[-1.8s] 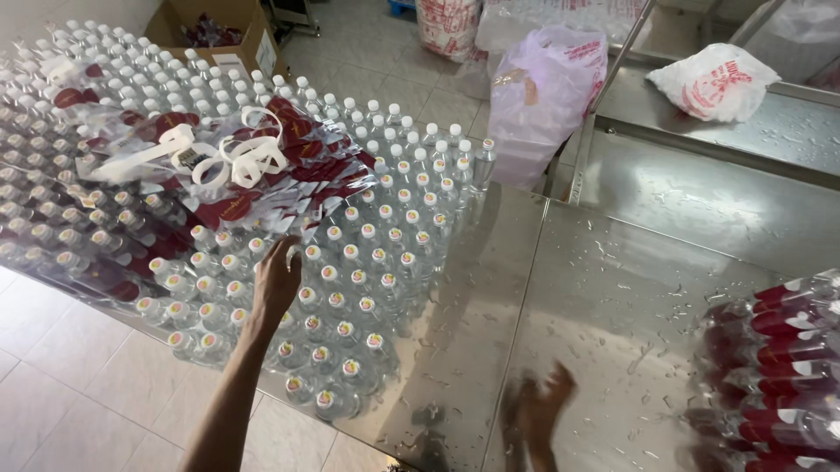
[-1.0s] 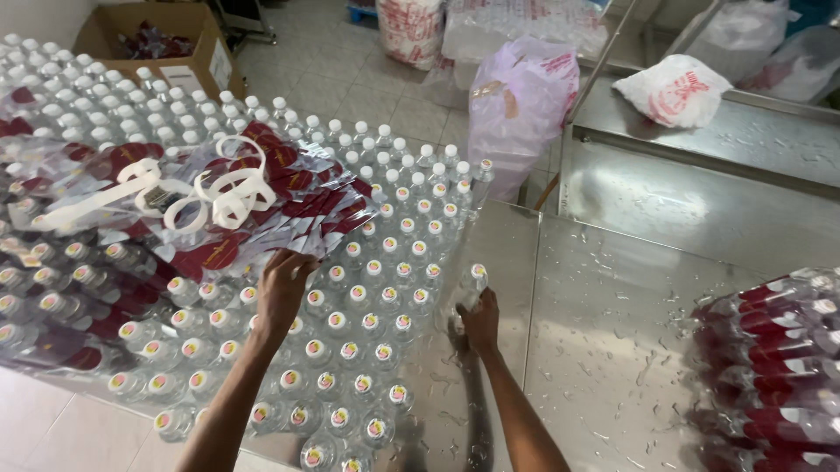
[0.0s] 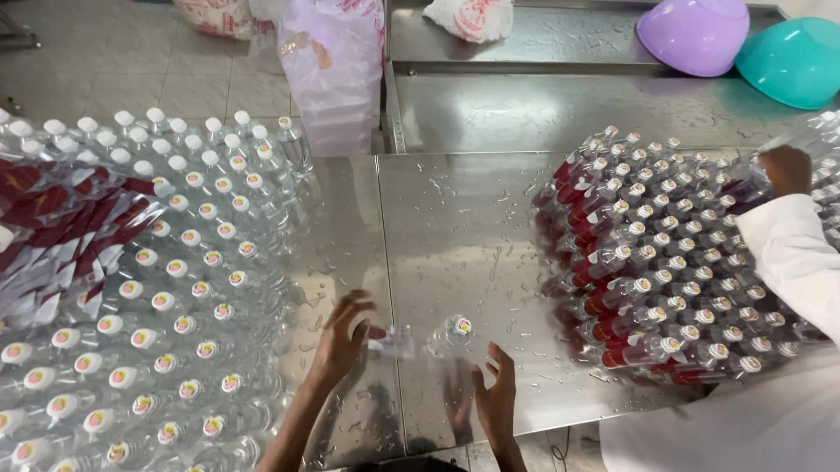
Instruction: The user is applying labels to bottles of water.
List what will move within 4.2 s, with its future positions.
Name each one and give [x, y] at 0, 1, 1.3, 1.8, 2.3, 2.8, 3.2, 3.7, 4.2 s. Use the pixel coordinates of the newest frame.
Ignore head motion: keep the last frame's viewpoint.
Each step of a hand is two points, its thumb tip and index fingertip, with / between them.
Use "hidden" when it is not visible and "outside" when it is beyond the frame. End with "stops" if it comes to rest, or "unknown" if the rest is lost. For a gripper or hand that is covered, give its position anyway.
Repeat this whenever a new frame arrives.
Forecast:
maroon label sleeve: [391, 344] [425, 378] [423, 369] [471, 325] [486, 316] [467, 323] [459, 325] [456, 341] [455, 347]
left hand: [368, 326]/[379, 312] [413, 378]/[412, 361] [407, 379]/[413, 361] [461, 372]/[450, 329] [479, 357]/[468, 314] [463, 352]/[454, 319] [455, 351]/[450, 325] [449, 361]/[442, 324] [447, 337]/[448, 317]
right hand: [477, 373]/[494, 352] [441, 404]/[458, 361] [433, 385]/[440, 358] [485, 347]/[481, 322] [492, 337]/[483, 319] [482, 345]/[476, 318] [457, 350]/[469, 322] [445, 357]/[459, 332] [437, 358]/[452, 331]

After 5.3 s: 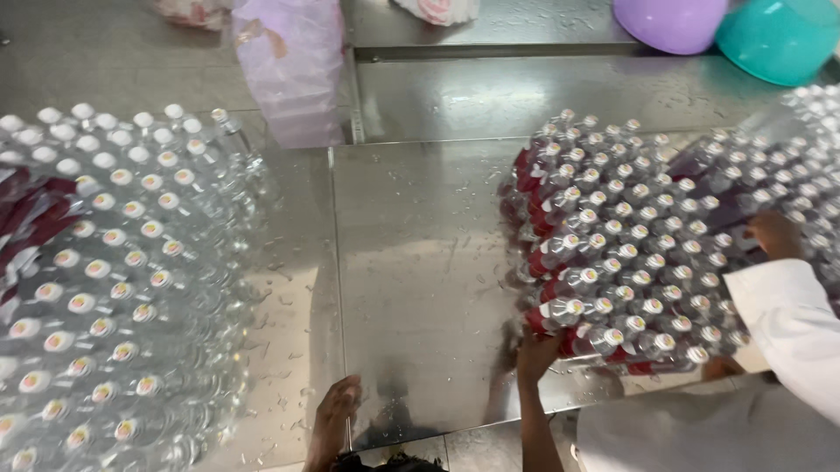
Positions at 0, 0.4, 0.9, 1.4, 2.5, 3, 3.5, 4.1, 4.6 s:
clear water bottle with white cap: hidden [147, 404] [153, 400] [315, 354] [394, 331] stops
maroon label sleeve: hidden hidden hidden outside [345, 389] [399, 336] [399, 319] [401, 323] [399, 339]
left hand: [353, 399]/[360, 384] [248, 449]/[259, 424] outside outside [293, 405]/[316, 355] [350, 374]/[371, 344] [397, 351]/[387, 313] [397, 349]/[392, 308] [388, 335]/[391, 311]
right hand: [526, 325]/[557, 322] [491, 328]/[521, 326] [165, 417]/[171, 367] [307, 369]/[338, 346] [366, 403]/[378, 364] [417, 350]/[423, 335] [405, 337]/[415, 313] [394, 343]/[418, 315] [384, 348]/[404, 320]

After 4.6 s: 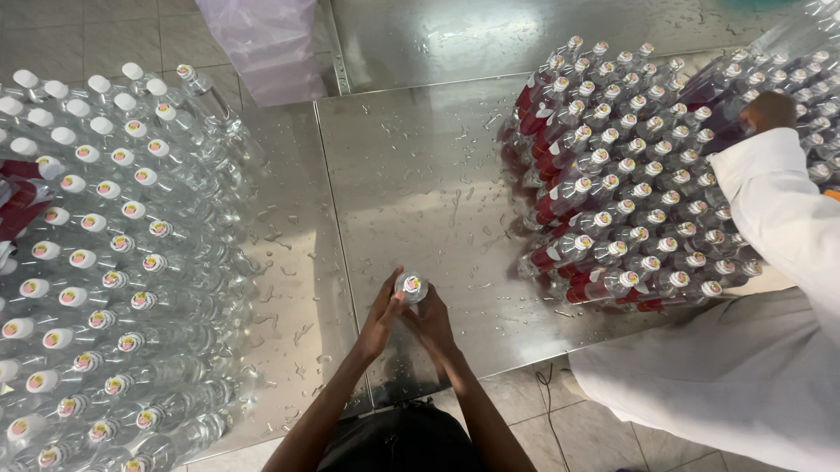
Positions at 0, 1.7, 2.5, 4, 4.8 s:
clear water bottle with white cap: [412, 294] hidden hidden [563, 279] [563, 279]
maroon label sleeve: [412, 300] hidden hidden [547, 284] [547, 284]
clear water bottle with white cap: hidden [136, 422] [226, 361] [373, 305] [373, 305]
maroon label sleeve: hidden hidden outside [360, 331] [374, 309]
left hand: [403, 299]/[402, 274] [38, 440]/[53, 415] outside [325, 347]/[327, 330] [371, 331]/[358, 303]
right hand: [398, 311]/[415, 281] [432, 327]/[444, 303] [240, 385]/[255, 347] [404, 325]/[418, 296] [387, 321]/[395, 291]

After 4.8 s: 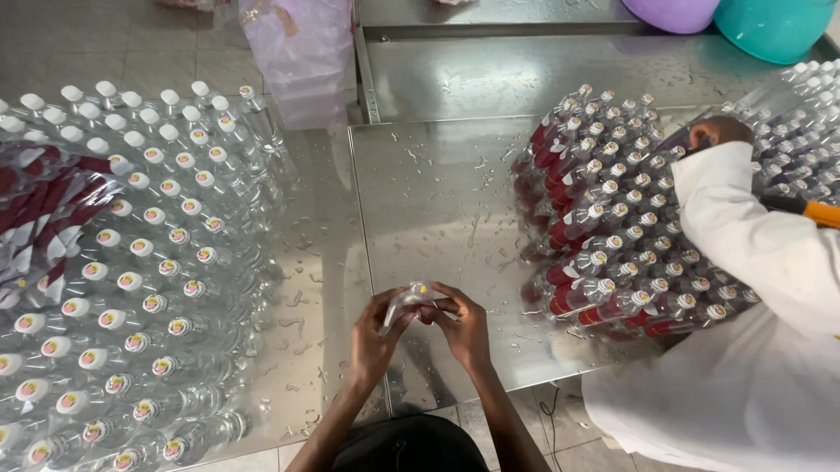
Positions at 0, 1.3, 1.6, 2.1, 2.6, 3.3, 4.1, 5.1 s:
clear water bottle with white cap: [415, 302] [416, 306] [416, 304] [414, 303] [460, 305] [557, 270] hidden hidden
maroon label sleeve: [416, 304] [417, 312] [416, 311] [415, 310] [451, 311] [542, 277] hidden hidden
clear water bottle with white cap: [203, 437] [203, 437] [203, 437] [203, 437] [203, 437] [218, 419] [234, 400] [420, 299]
maroon label sleeve: hidden hidden hidden hidden hidden hidden outside [306, 325]
left hand: [414, 324]/[402, 299] [411, 333]/[405, 293] [398, 308]/[403, 286] [399, 304]/[405, 288] [412, 318]/[414, 300] [207, 410]/[218, 380] outside/[0, 259] [288, 322]/[291, 328]
right hand: [425, 318]/[433, 292] [411, 322]/[424, 300] [400, 327]/[422, 296] [396, 326]/[410, 300] [437, 320]/[466, 304] [494, 314]/[541, 326] [219, 434]/[224, 388] [394, 317]/[427, 298]

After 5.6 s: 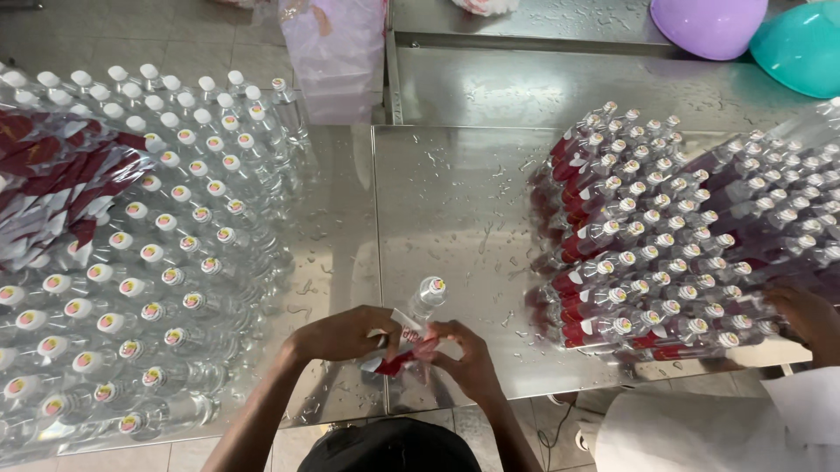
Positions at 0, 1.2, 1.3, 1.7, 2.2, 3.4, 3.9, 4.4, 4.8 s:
clear water bottle with white cap: [424, 302] [429, 300] [428, 298] [430, 295] [431, 298] [553, 283] [534, 288] hidden hidden
maroon label sleeve: [404, 351] [453, 270] [448, 267] [443, 281] [434, 305] [539, 286] [515, 292] hidden hidden
clear water bottle with white cap: hidden hidden hidden hidden hidden hidden [220, 248] [235, 224] [324, 279]
left hand: [386, 348]/[389, 368] [432, 318]/[425, 273] [431, 315]/[424, 274] [429, 317]/[422, 276] [420, 325]/[417, 291] [395, 362]/[406, 356] unknown
right hand: [424, 361]/[429, 334] [468, 292]/[464, 274] [463, 295]/[458, 277] [430, 311]/[449, 282] [424, 318]/[442, 298] [518, 301]/[571, 318] [275, 300]/[283, 263] [233, 253]/[237, 217] [313, 300]/[342, 272]

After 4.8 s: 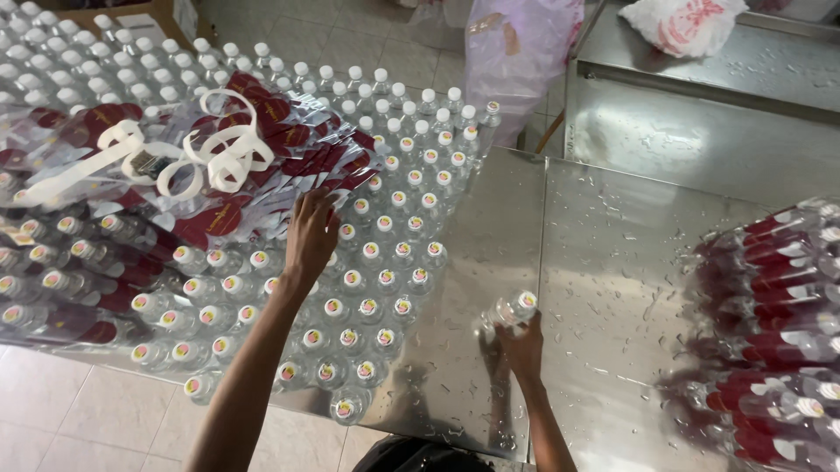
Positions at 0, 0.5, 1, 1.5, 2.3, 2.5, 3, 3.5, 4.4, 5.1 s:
clear water bottle with white cap: [511, 312] [601, 367] [607, 366] [607, 366] [607, 366] [610, 365] [600, 371] [603, 371] [749, 437] hidden
maroon label sleeve: [319, 197] [373, 184] [585, 380] [632, 388] [633, 365] [629, 361] [610, 382] [614, 382] [732, 433] hidden
left hand: [342, 219]/[342, 199] [389, 202]/[396, 200] [563, 395]/[574, 400] [610, 427]/[590, 378] [633, 406]/[620, 360] [622, 400]/[614, 358] [606, 400]/[598, 360] [621, 376]/[612, 357] [581, 406]/[587, 386] [292, 343]/[301, 325]
right hand: [495, 329]/[526, 309] [574, 378]/[618, 375] [610, 412]/[620, 380] [650, 420]/[648, 399] [650, 397]/[642, 364] [617, 387]/[638, 362] [594, 385]/[617, 366] [589, 385]/[606, 366] [712, 422]/[769, 452] [389, 436]/[397, 390]

